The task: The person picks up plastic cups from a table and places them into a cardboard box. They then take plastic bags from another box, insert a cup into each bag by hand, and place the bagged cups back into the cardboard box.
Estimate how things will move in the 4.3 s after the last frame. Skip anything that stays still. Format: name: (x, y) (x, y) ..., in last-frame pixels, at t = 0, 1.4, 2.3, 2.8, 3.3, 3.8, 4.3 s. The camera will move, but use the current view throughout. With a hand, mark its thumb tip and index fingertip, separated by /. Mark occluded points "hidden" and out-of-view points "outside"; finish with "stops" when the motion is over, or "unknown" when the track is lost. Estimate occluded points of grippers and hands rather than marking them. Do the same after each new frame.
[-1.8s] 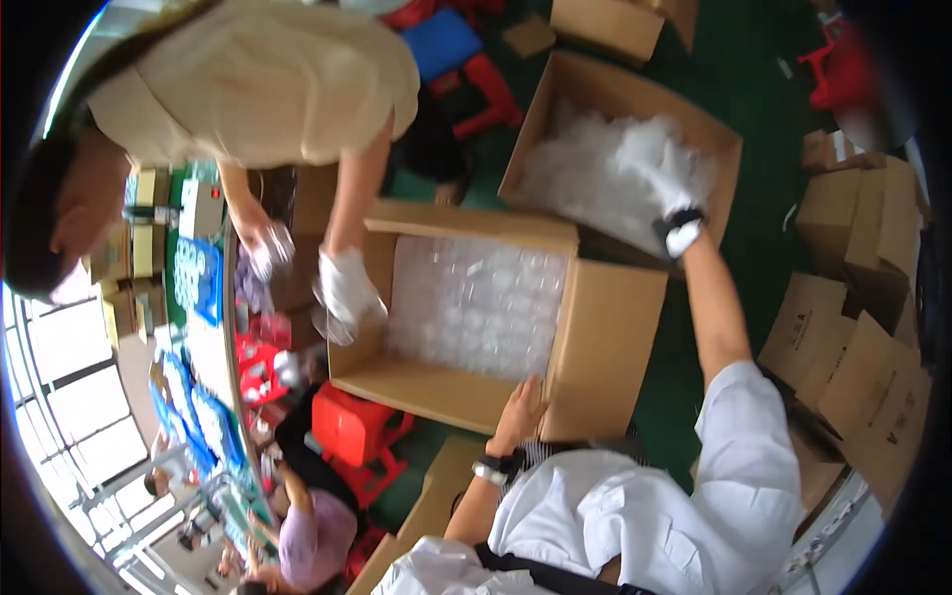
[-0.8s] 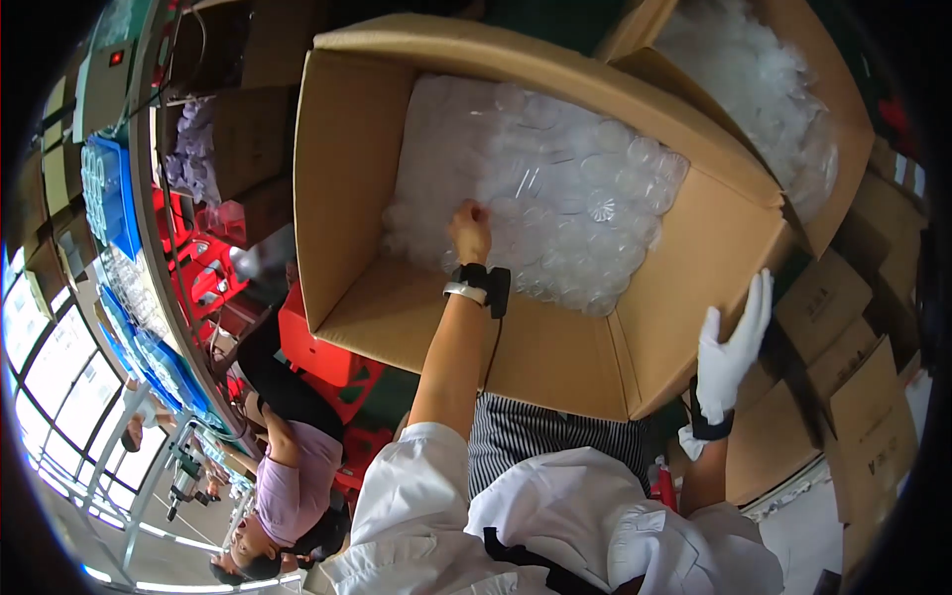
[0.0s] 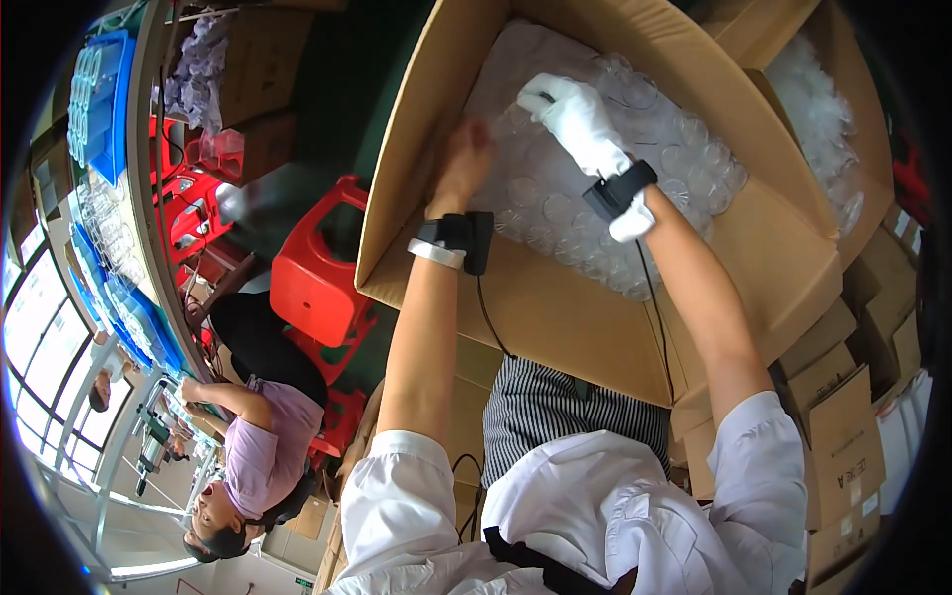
bunch of clear plastic bags: (513, 119) (498, 153) (505, 162) (492, 147) (567, 120) (597, 131) (574, 121)
clear plastic cup: hidden (451, 160) (472, 158) (451, 183) hidden hidden hidden
clear plastic cup: hidden hidden hidden hidden hidden (459, 158) (510, 165)
left hand: (490, 138)/(485, 129) (481, 170)/(465, 140) (494, 151)/(474, 141) (466, 178)/(452, 172) (464, 181)/(446, 177) (452, 151)/(459, 149) (484, 154)/(508, 155)
right hand: (523, 104)/(524, 95) (507, 145)/(506, 140) (517, 175)/(518, 150) (490, 140)/(493, 130) (607, 125)/(604, 132) (641, 164)/(643, 151) (547, 161)/(541, 153)

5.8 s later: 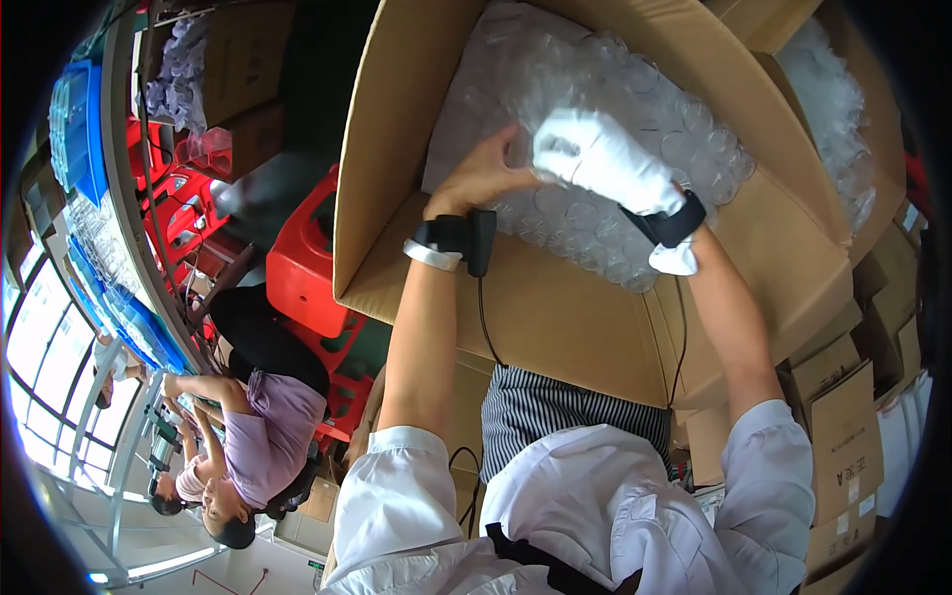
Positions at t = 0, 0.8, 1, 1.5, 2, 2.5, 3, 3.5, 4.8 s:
bunch of clear plastic bags: (550, 92) (571, 80) (560, 107) (593, 124) (576, 118) (571, 115) (541, 142) (624, 164) (601, 141)
left hand: (545, 175)/(535, 129) (535, 173)/(533, 169) (529, 173)/(530, 169) (548, 188)/(549, 178) (535, 183)/(537, 179) (550, 175)/(551, 169) (502, 198)/(498, 182) (505, 159)/(503, 138) (499, 200)/(493, 183)
right hand: (544, 157)/(548, 145) (604, 109)/(603, 96) (568, 175)/(566, 152) (623, 161)/(623, 151) (583, 184)/(580, 170) (559, 179)/(563, 161) (543, 189)/(547, 181) (674, 160)/(684, 156) (625, 142)/(629, 109)

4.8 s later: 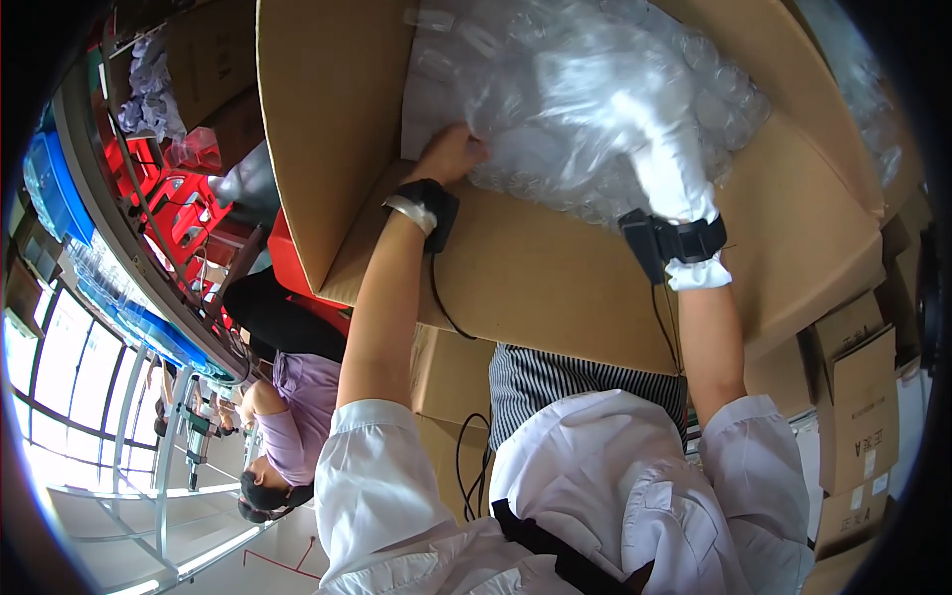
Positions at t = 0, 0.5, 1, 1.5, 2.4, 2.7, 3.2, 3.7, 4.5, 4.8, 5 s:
bunch of clear plastic bags: (580, 86) (595, 114) (559, 83) (514, 110) (780, 145) (747, 113) (621, 56) (547, 52) (737, 128) (685, 142) (670, 116)
clear plastic cup: hidden hidden hidden hidden (575, 118) (562, 129) (528, 118) (477, 128) hidden hidden hidden
clear plastic cup: hidden hidden hidden hidden hidden hidden hidden hidden (572, 144) (551, 131) (558, 135)
left hand: (487, 156)/(480, 137) (495, 159)/(484, 131) (485, 110)/(485, 99) (398, 107)/(397, 93) (584, 141)/(596, 110) (560, 128)/(554, 111) (523, 121)/(508, 95) (476, 113)/(476, 104) (576, 156)/(569, 131) (530, 120)/(543, 122) (536, 118)/(548, 117)
right hand: (608, 85)/(612, 46) (646, 102)/(655, 80) (533, 143)/(529, 127) (465, 158)/(466, 154) (822, 175)/(855, 162) (774, 159)/(792, 133) (573, 121)/(550, 90) (496, 116)/(494, 103) (774, 150)/(782, 119) (638, 175)/(632, 143) (591, 140)/(593, 112)

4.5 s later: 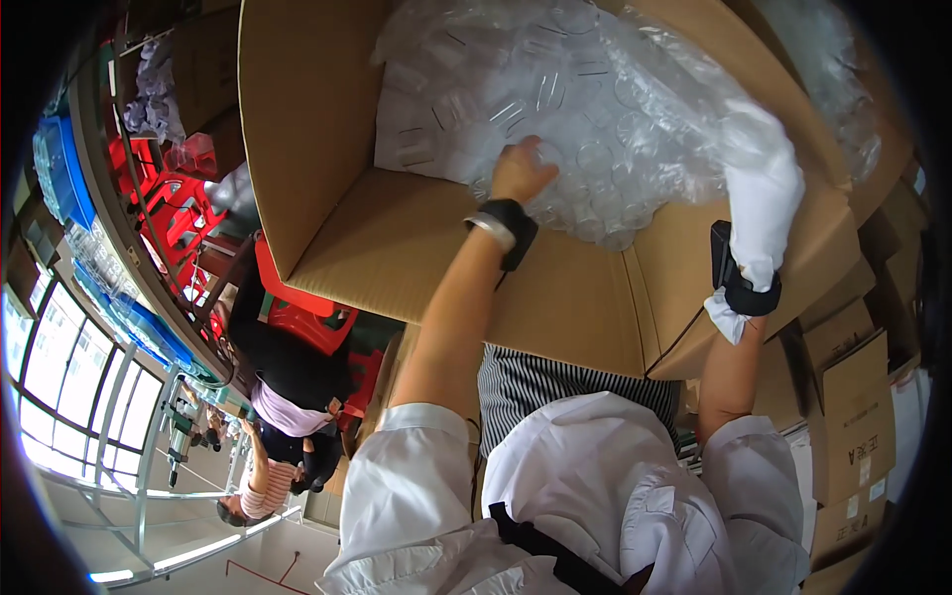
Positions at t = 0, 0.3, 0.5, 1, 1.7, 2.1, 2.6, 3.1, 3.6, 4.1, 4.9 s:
bunch of clear plastic bags: (684, 119) (638, 141) (623, 117) (565, 101) (511, 145) (530, 140) (644, 119) (591, 173) (510, 165) (470, 184) (630, 169)
clear plastic cup: (541, 155) (513, 138) (516, 140) (469, 133) hidden hidden hidden hidden hidden hidden hidden
clear plastic cup: hidden hidden hidden hidden hidden hidden (491, 170) (475, 118) (435, 137) hidden hidden
left hand: (544, 166)/(538, 143) (491, 128)/(507, 130) (495, 125)/(509, 125) (463, 115)/(463, 111) (446, 17)/(437, 19) (525, 72)/(529, 63) (502, 186)/(484, 171) (455, 122)/(471, 104) (401, 126)/(414, 111) (413, 78)/outside (584, 216)/(598, 157)
right hand: (725, 137)/(729, 105) (592, 174)/(585, 144) (548, 144)/(549, 117) (517, 118)/(512, 112) (540, 91)/(530, 90) (545, 85)/(533, 63) (657, 128)/(666, 111) (581, 155)/(567, 118) (469, 159)/(457, 140) (441, 141)/(425, 123) (641, 197)/(652, 131)

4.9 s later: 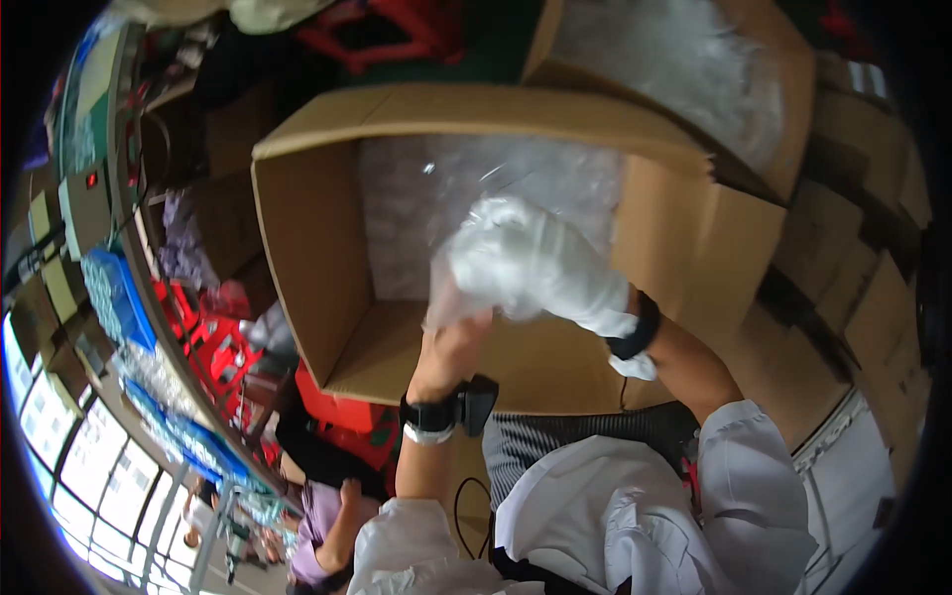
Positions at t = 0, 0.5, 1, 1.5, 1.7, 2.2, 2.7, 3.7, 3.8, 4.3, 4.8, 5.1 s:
bunch of clear plastic bags: (483, 268) (729, 85) hidden hidden hidden hidden hidden hidden hidden hidden hidden hidden
small bunch of clear plastic bags: hidden hidden hidden hidden hidden hidden hidden (469, 228) (463, 226) (442, 230) (564, 231) (561, 250)
clear plastic cup: hidden hidden hidden hidden hidden hidden (506, 189) (472, 239) (468, 236) (415, 199) hidden hidden
clear plastic cup: hidden hidden hidden hidden hidden hidden hidden hidden hidden hidden (539, 182) (519, 191)
left hand: (466, 306)/(473, 266) (563, 291)/(562, 271) (593, 333)/(589, 310) (483, 372)/(479, 353) (481, 379)/(479, 365) (501, 397)/(497, 384) (525, 215)/(522, 199) (460, 236)/(466, 221) (457, 234)/(464, 220) (410, 197)/(428, 186) (560, 192)/(534, 176) (545, 194)/(510, 179)
right hand: (499, 281)/(470, 246) (732, 99)/(735, 84) (729, 230)/(743, 196) (609, 349)/(649, 305) (604, 341)/(623, 324) (607, 339)/(614, 326) (682, 245)/(669, 241) (484, 229)/(479, 222) (476, 224)/(473, 218) (468, 244)/(465, 241) (621, 222)/(621, 190) (610, 234)/(605, 206)

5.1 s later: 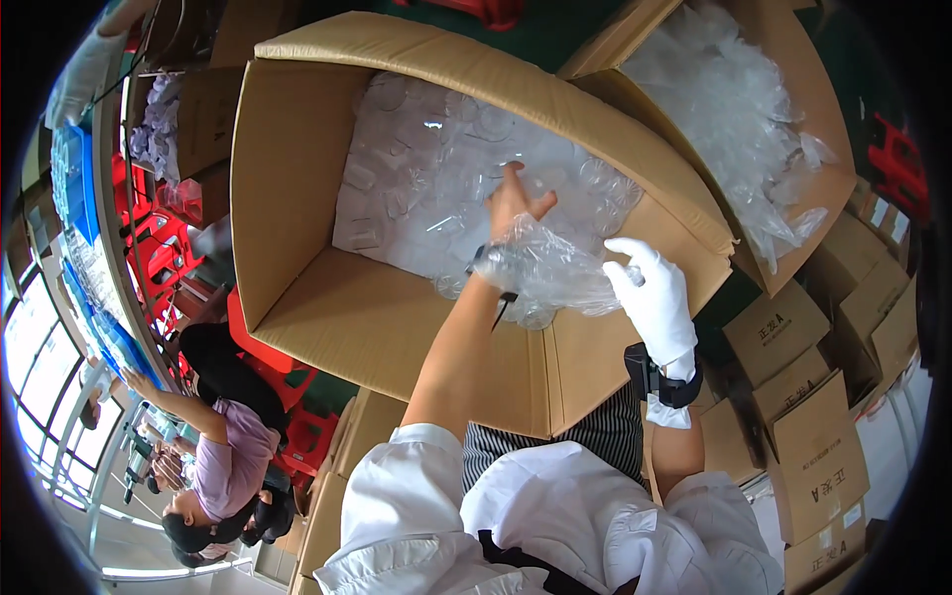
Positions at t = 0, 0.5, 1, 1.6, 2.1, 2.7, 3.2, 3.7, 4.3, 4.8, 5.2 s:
small bunch of clear plastic bags: (553, 268) (486, 297) (452, 287) (432, 197) (515, 186) (573, 235) (514, 246) (466, 237) (473, 260) (460, 258) (482, 221)
clear plastic cup: (524, 184) (473, 200) (432, 199) (389, 155) hidden hidden hidden hidden hidden hidden hidden
clear plastic cup: hidden hidden hidden hidden hidden (503, 241) (467, 227) (460, 205) hidden hidden hidden
left hand: (549, 197)/(519, 169) (455, 216)/(462, 194) (400, 211)/(449, 201) (407, 155)/(425, 149) (454, 216)/(461, 202) (496, 248)/(493, 225) (456, 242)/(461, 223) (444, 206)/(467, 203) (419, 198)/(417, 197) (430, 240)/(436, 215) (470, 232)/(472, 194)
right hand: (610, 271)/(616, 241) (540, 244)/(533, 221) (460, 222)/(461, 211) (459, 212)/(462, 211) (626, 238)/(630, 228) (625, 246)/(624, 234) (495, 240)/(483, 227) (472, 279)/(475, 278) (495, 237)/(496, 232) (517, 235)/(523, 201) (460, 249)/(453, 182)

